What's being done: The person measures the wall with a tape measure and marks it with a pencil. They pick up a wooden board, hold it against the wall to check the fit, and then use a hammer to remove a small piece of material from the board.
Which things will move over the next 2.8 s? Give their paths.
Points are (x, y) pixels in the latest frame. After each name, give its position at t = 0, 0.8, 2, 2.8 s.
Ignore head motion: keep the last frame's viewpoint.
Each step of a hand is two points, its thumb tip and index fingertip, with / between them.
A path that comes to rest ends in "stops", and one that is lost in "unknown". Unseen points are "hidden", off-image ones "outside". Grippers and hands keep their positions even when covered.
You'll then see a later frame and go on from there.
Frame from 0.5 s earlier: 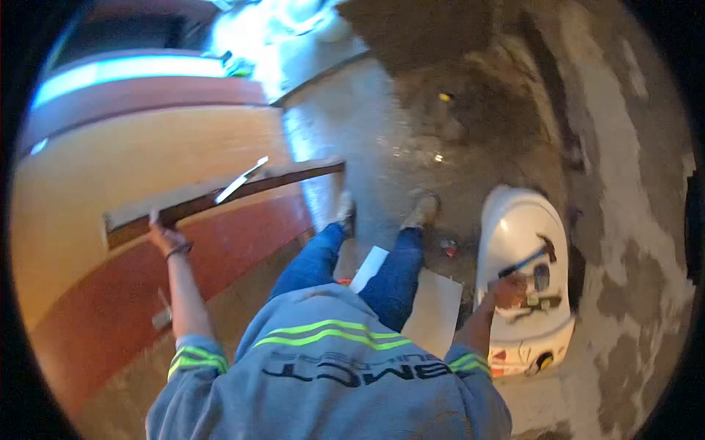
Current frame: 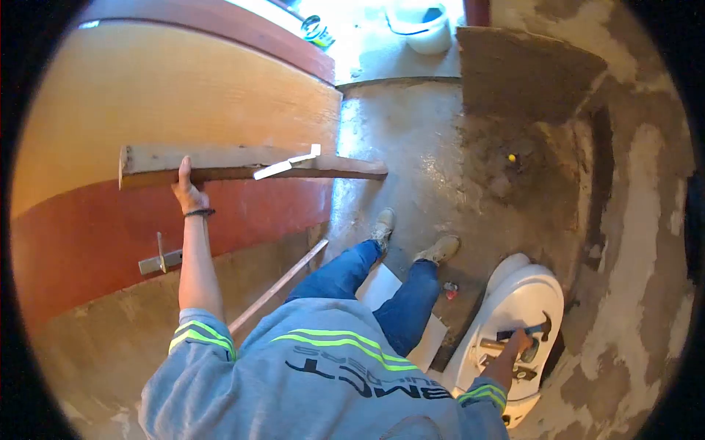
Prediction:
long wooden board: (242, 163) (196, 155) (193, 156) (222, 139)
claw hammer with blue handle: (528, 329) (337, 177) (305, 119) (387, 189)
left hand: (185, 158)/(187, 153) (191, 156)/(177, 135) (207, 164)/(200, 140) (236, 157)/(235, 134)
right hand: (526, 322)/(524, 332) (341, 195)/(350, 193) (291, 144)/(302, 152) (360, 201)/(376, 208)

